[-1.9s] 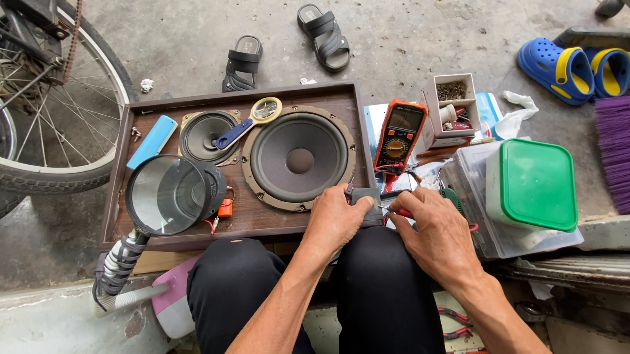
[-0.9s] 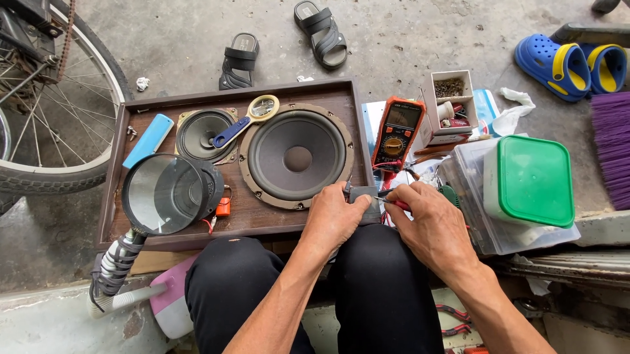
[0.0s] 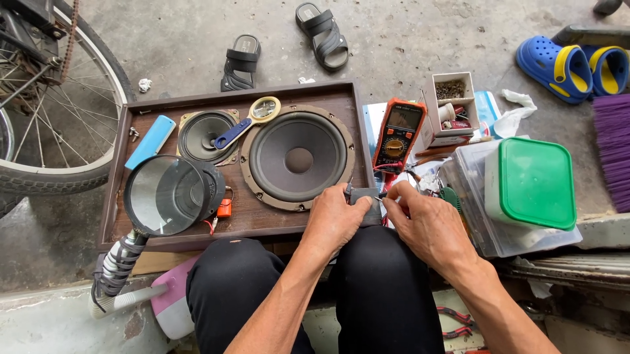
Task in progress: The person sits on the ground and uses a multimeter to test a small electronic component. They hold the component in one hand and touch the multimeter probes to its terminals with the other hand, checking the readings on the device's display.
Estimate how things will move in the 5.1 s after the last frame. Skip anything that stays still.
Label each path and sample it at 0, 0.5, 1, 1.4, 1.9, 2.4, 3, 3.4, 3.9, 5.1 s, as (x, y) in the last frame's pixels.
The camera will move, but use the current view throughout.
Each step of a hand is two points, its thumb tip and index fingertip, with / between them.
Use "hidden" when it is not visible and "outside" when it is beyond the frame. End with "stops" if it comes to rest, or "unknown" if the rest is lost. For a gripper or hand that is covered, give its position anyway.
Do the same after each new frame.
small dark gray box-shaped component: (366, 206) (365, 205) (371, 206) (388, 217) (385, 215) (382, 213) (375, 210) (366, 202) stops
red multimeter probe: (402, 206) (403, 204) (427, 205) (418, 222) (415, 221) (426, 217) (430, 224) (420, 210) (399, 204) (395, 204)
black multimeter probe: (348, 192) (346, 191) (347, 200) (360, 210) (354, 209) (354, 212) (343, 209) (343, 196) (345, 192) (349, 191)
left hand: (367, 202)/(361, 209) (366, 201)/(360, 207) (367, 198)/(383, 196) (388, 205)/(401, 202) (385, 206)/(397, 194) (387, 209)/(384, 181) (378, 206)/(371, 209) (367, 194)/(362, 202) (365, 195)/(345, 184) (368, 196)/(364, 199)
right hand: (388, 204)/(391, 204) (392, 200)/(390, 208) (414, 201)/(406, 203) (409, 212)/(399, 211) (409, 209)/(397, 211) (413, 217)/(412, 205) (436, 218)/(426, 207) (418, 204)/(410, 195) (393, 208)/(385, 196) (390, 204)/(384, 199)

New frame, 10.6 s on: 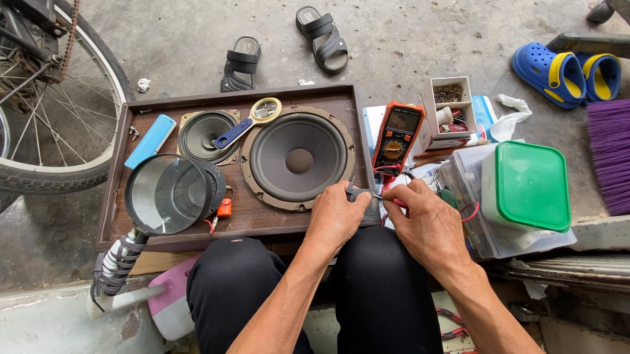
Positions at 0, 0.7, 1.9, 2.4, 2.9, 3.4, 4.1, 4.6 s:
red multimeter probe: (398, 203) (394, 201) (397, 200) (422, 213) (430, 226) (431, 223) (438, 226) (439, 226)
right hand: (386, 205)/(385, 203) (391, 204)/(389, 205) (393, 202)/(390, 202) (429, 210)/(416, 197) (436, 210)/(424, 196) (436, 209)/(424, 184) (446, 212)/(438, 191) (446, 215)/(440, 195)

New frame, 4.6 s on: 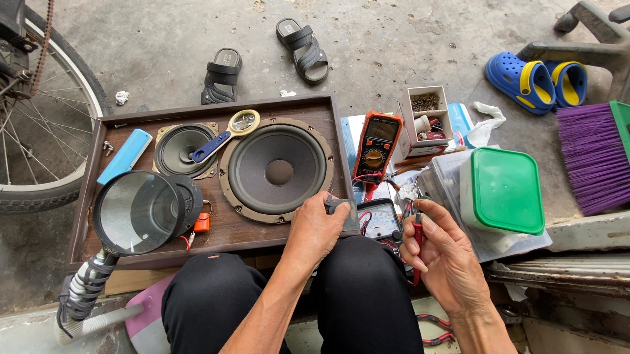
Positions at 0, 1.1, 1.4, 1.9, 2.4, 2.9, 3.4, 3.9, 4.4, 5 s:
red multimeter probe: (417, 234) (383, 215) (375, 211) (375, 211) (375, 209) (376, 210) (375, 213) (376, 213) (375, 210) (373, 208)
right hand: (424, 222)/(417, 203) (370, 216)/(367, 209) (373, 219)/(373, 219) (372, 220)/(375, 223) (369, 210)/(373, 219) (369, 214)/(369, 218) (369, 218)/(367, 218) (367, 213)/(367, 214) (366, 208)/(367, 210) (365, 207)/(369, 211)

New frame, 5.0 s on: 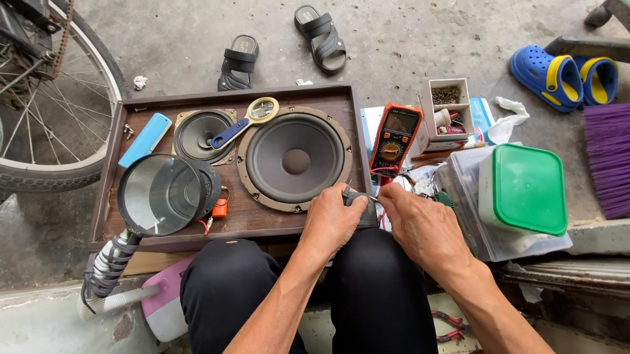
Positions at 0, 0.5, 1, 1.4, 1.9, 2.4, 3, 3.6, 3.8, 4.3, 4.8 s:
small dark gray box-shaped component: (363, 209) (362, 209) (361, 210) (361, 209) (360, 209) (360, 209) (358, 207) (375, 207) (352, 185) (363, 202) (362, 202)
red multimeter probe: (390, 201) (390, 201) (412, 204) (441, 225) (446, 225) (447, 222) (425, 179) (417, 191) stops
black multimeter probe: (346, 193) (346, 193) (344, 195) (341, 195) (340, 195) (340, 195) (340, 195) (363, 243) (402, 251) (401, 201) (399, 201)
left hand: (362, 200)/(360, 204) (362, 200)/(358, 204) (361, 199)/(347, 211) (361, 198)/(354, 210) (360, 199)/(352, 211) (360, 198)/(355, 210) (361, 198)/(357, 202) (366, 201)/(371, 205) (348, 175)/(352, 183) (365, 194)/(358, 204) (363, 195)/(359, 202)
right hand: (382, 199)/(385, 204) (387, 196)/(389, 198) (421, 198)/(405, 184) (462, 208)/(450, 191) (467, 210)/(458, 188) (467, 208)/(460, 187) (425, 168)/(423, 165) (358, 257)/(364, 250) (410, 275)/(398, 244) (399, 205)/(391, 197) (392, 203)/(385, 192)

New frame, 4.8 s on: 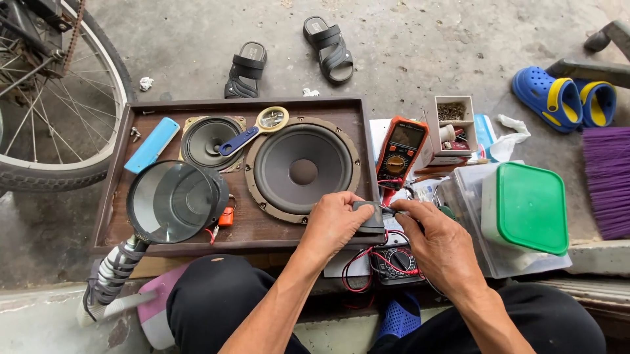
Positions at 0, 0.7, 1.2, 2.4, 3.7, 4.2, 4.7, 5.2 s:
right hand: (399, 218)/(392, 207) (398, 221)/(394, 209) (394, 223)/(389, 211) (395, 226)/(388, 215) (394, 213)/(388, 212) (392, 212)/(386, 210) (393, 223)/(388, 217) (391, 224)/(387, 221)

